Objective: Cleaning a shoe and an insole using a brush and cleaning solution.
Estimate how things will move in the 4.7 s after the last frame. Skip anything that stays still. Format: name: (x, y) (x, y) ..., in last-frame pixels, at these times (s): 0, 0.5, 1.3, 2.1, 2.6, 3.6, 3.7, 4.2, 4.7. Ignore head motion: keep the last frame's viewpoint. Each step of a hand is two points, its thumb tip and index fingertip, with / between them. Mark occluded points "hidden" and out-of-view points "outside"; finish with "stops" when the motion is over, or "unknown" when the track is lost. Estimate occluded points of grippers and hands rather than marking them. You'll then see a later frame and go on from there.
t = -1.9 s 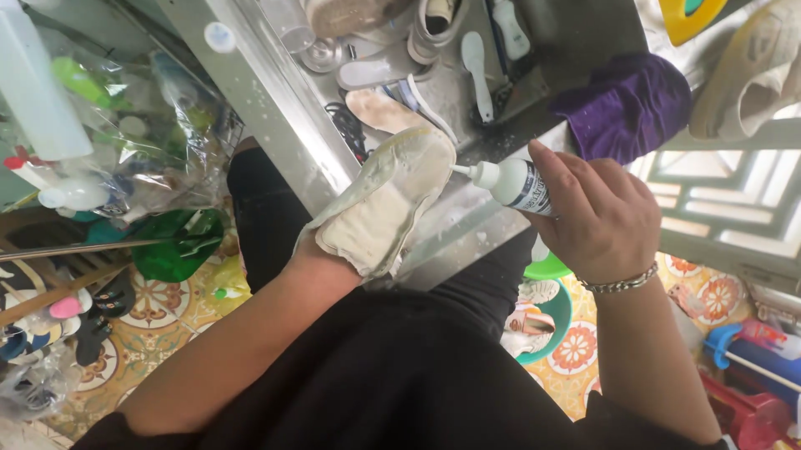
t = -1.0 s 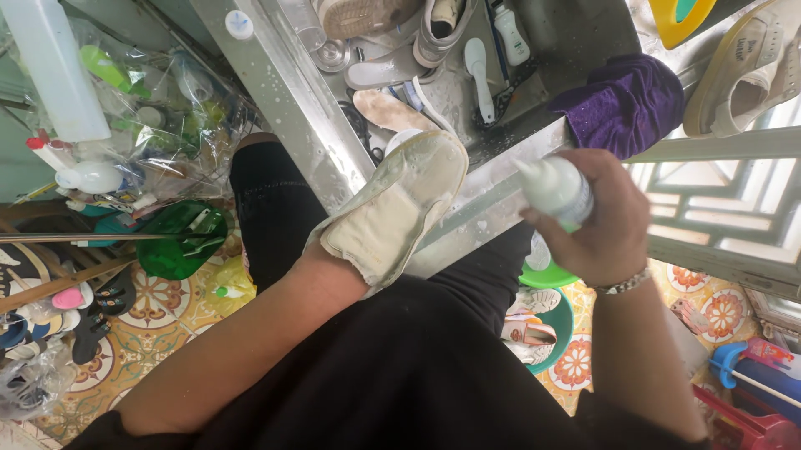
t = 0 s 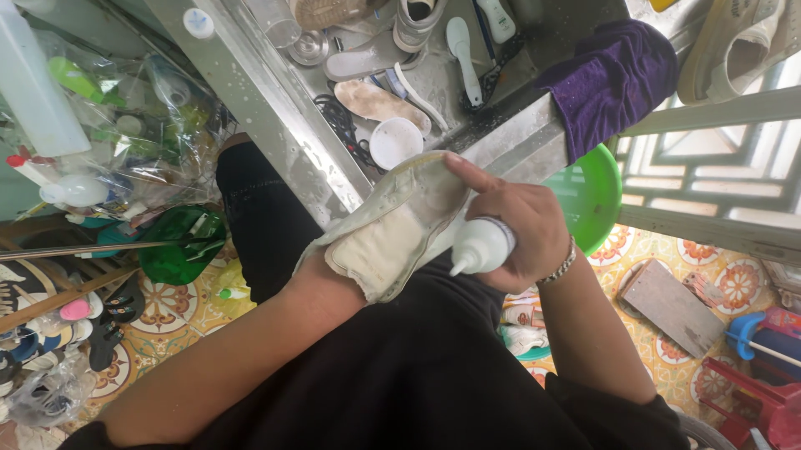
white Saint Laurent sneaker: (394, 222) (392, 229) (386, 197) (387, 193) (391, 197) (367, 177) (370, 186) (389, 195) (387, 208)
small white squeeze bottle with nozzle: (482, 245) (474, 277) (508, 225) (472, 197) (472, 259) (428, 293) (425, 261) (423, 328) (430, 269)
left hand: (384, 223)/(396, 203) (380, 232)/(391, 212) (392, 247)/(406, 215) (390, 238)/(403, 210) (397, 238)/(410, 211) (389, 204)/(399, 171) (392, 212)/(401, 178) (403, 230)/(407, 191) (417, 232)/(420, 177)
right hand: (460, 259)/(476, 225) (460, 282)/(478, 246) (473, 232)/(485, 204) (498, 190)/(483, 157) (433, 267)/(458, 226) (412, 302)/(418, 268) (407, 282)/(415, 247) (413, 329)/(414, 292) (412, 298)/(410, 255)

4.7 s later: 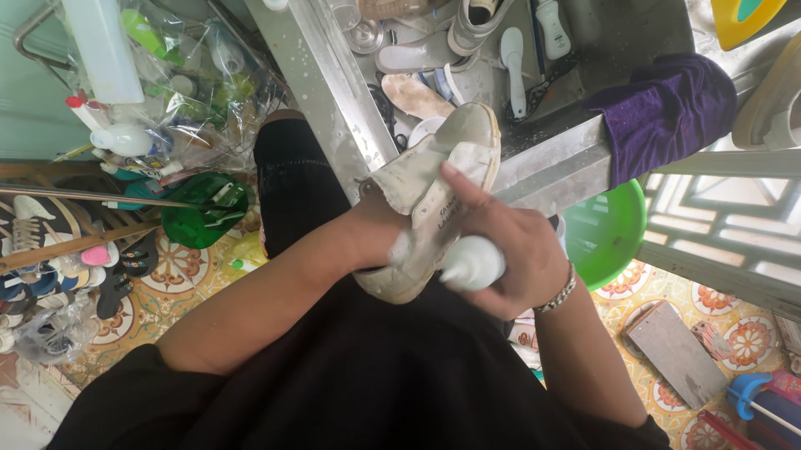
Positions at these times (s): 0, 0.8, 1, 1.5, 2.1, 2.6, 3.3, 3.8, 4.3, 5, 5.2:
white Saint Laurent sneaker: (429, 198) (411, 130) (393, 119) (397, 119) (392, 132) (391, 135) (394, 138) (410, 152) (413, 151) (432, 155) (431, 162)
small white squeeze bottle with nozzle: (473, 262) (461, 304) (462, 282) (466, 293) (468, 292) (513, 238) (519, 235) (457, 277) (456, 295) (533, 247) (518, 243)
left hand: (455, 226)/(467, 173) (448, 182)/(443, 150) (441, 175)/(433, 145) (447, 166)/(441, 134) (391, 155)/(392, 135) (389, 156)/(396, 137) (384, 153)/(399, 138) (381, 148)/(403, 136) (420, 143)/(459, 130) (437, 165)/(469, 142) (432, 161)/(468, 147)
right hand: (450, 288)/(455, 245) (449, 307)/(460, 271) (442, 290)/(465, 257) (449, 291)/(474, 260) (451, 296)/(474, 262) (492, 262)/(528, 203) (488, 253)/(527, 210) (459, 301)/(457, 258) (468, 316)/(453, 269) (499, 259)/(544, 207) (489, 254)/(533, 194)

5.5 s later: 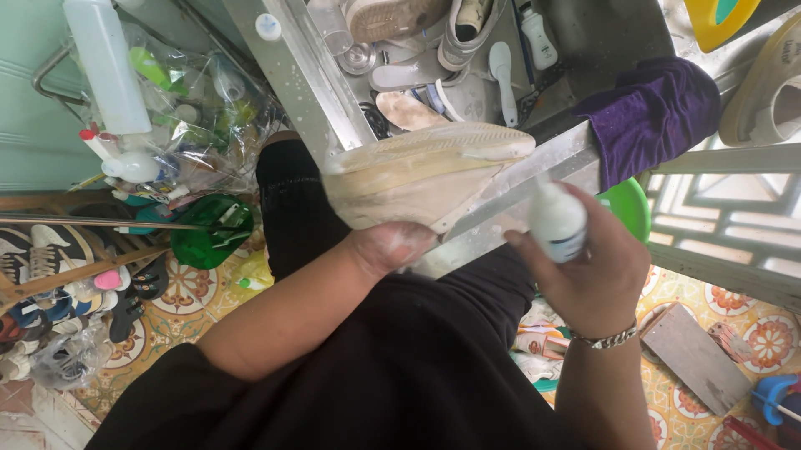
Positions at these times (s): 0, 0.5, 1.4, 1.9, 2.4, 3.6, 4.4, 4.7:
white Saint Laurent sneaker: (423, 175) (431, 179) (374, 173) (387, 138) (549, 81) (719, 126) stops
small white squeeze bottle with nozzle: (557, 220) (462, 300) (547, 141) hidden hidden (484, 88) stops
stained beige insole: (408, 111) (408, 111) (408, 111) (408, 111) (408, 111) (441, 141) (428, 104) (421, 84)
white-handled scrub brush: (441, 101) (441, 101) (441, 101) (441, 101) (441, 101) (441, 101) (473, 77) (463, 142)
left hand: (402, 173)/(453, 156) (412, 199)/(460, 165) (403, 233)/(439, 207) (384, 241)/(390, 216) (541, 147)/(557, 116) (431, 135)/(427, 133) (412, 120)/(412, 120) (407, 85)/(401, 68)
right hand: (503, 237)/(551, 187) (446, 306)/(463, 270) (509, 146)/(525, 122) (478, 109)/(489, 80) (565, 141)/(615, 68) (483, 127)/(496, 120) (468, 134)/(464, 120) (465, 167)/(460, 165)

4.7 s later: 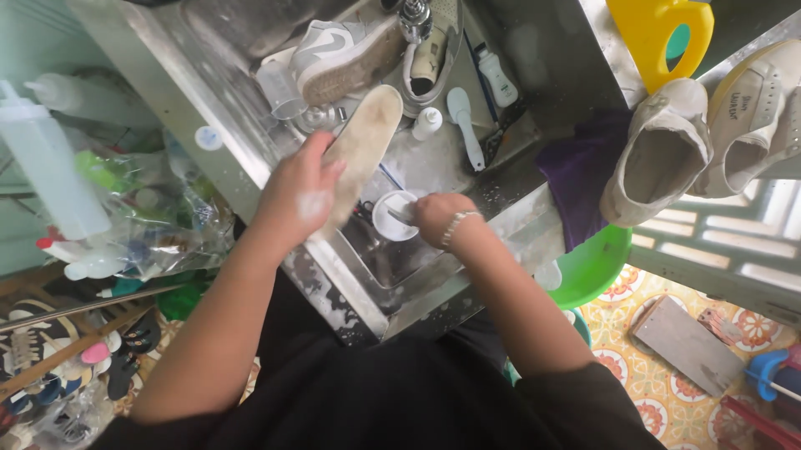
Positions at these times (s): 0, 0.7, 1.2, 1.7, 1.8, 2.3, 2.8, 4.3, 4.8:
stained beige insole: (358, 153) (340, 225) (329, 206) (415, 252) (443, 288) (463, 298) (457, 298) stops
white-handled scrub brush: (404, 215) (430, 224) stops
white bottle with brush tip: (497, 79) (497, 87) (486, 77) (589, 202) (607, 244) (555, 251) (537, 236) (542, 236) (536, 217)
left hand: (338, 165)/(331, 147) (323, 241)/(312, 226) (315, 225)/(300, 210) (390, 257)/(388, 224) (421, 280)/(427, 243) (464, 311)/(456, 262) stops
right hand: (421, 220)/(417, 215) (497, 106)/(505, 96) (478, 82)/(486, 88) (592, 208)/(623, 180) (621, 243)/(633, 223) (534, 233)/(552, 251) (507, 223)/(525, 232) (520, 230)/(539, 231) (504, 219)/(531, 207)

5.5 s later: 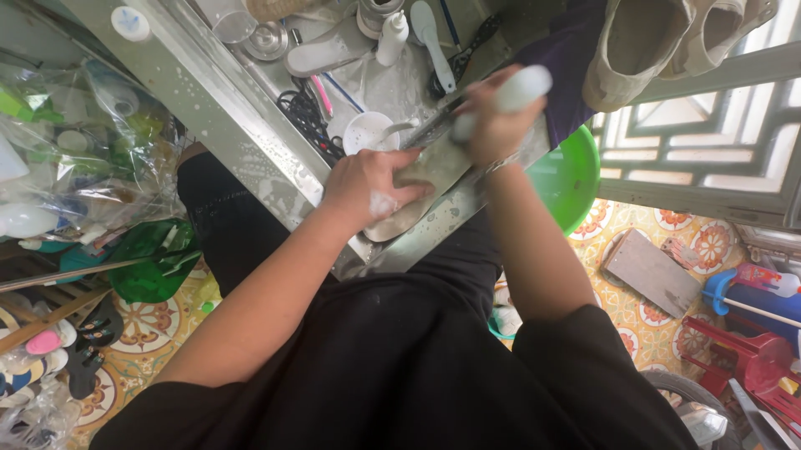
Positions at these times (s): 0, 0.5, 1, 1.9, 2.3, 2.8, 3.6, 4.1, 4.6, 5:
stained beige insole: (423, 181) (418, 182) (421, 181) (416, 180) (426, 176) (419, 179) (428, 172) (429, 175) (430, 167) (339, 112)
white bottle with brush tip: (507, 100) (474, 110) (490, 95) (484, 129) (526, 99) (484, 130) (526, 115) (508, 117) (525, 17) (361, 77)
left hand: (433, 193)/(418, 153) (433, 191)/(419, 151) (432, 193)/(419, 151) (430, 192)/(418, 148) (432, 191)/(423, 147) (434, 190)/(421, 147) (434, 189)/(425, 143) (434, 190)/(428, 144) (429, 183)/(419, 144) (332, 120)/(322, 100)
right hand: (481, 86)/(501, 75) (460, 89)/(479, 79) (457, 88)/(482, 72) (467, 111)/(494, 94) (494, 92)/(512, 87) (467, 113)/(482, 103) (493, 108)/(506, 102) (480, 106)/(497, 98) (477, 21)/(501, 23) (398, 98)/(411, 75)

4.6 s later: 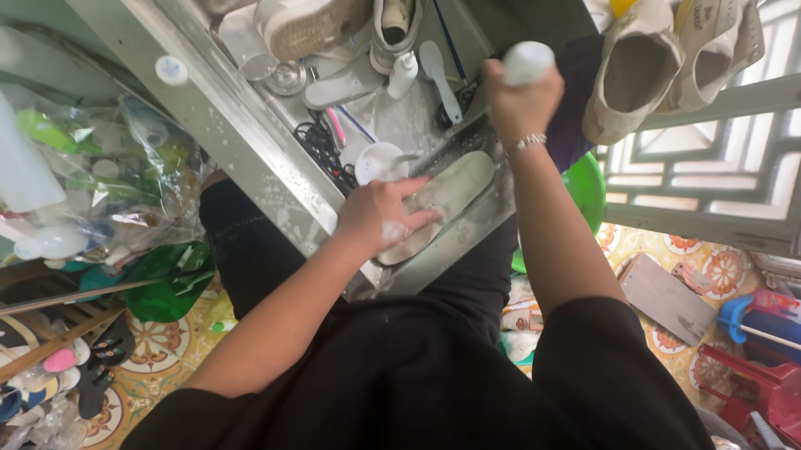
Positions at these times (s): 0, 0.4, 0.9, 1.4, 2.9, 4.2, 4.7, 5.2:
stained beige insole: (438, 204) (355, 155) (301, 158) (239, 192) (427, 199) stops
white-handled scrub brush: (400, 159) (400, 159) (400, 159) (379, 161) (460, 181) (489, 170) (486, 171) (467, 188)
white bottle with brush tip: (526, 67) (374, 112) stops
left hand: (437, 219)/(427, 181) (349, 163)/(340, 143) (306, 172)/(263, 142) (236, 203)/(185, 190) (413, 238)/(404, 177) (419, 233)/(414, 173) stops
right hand: (482, 71)/(504, 72) (407, 133)/(420, 110) (385, 125)/(408, 122) (394, 146)/(386, 136) (462, 203)/(465, 184) (482, 200)/(484, 181) (483, 202)/(484, 185) (476, 209)/(477, 192)

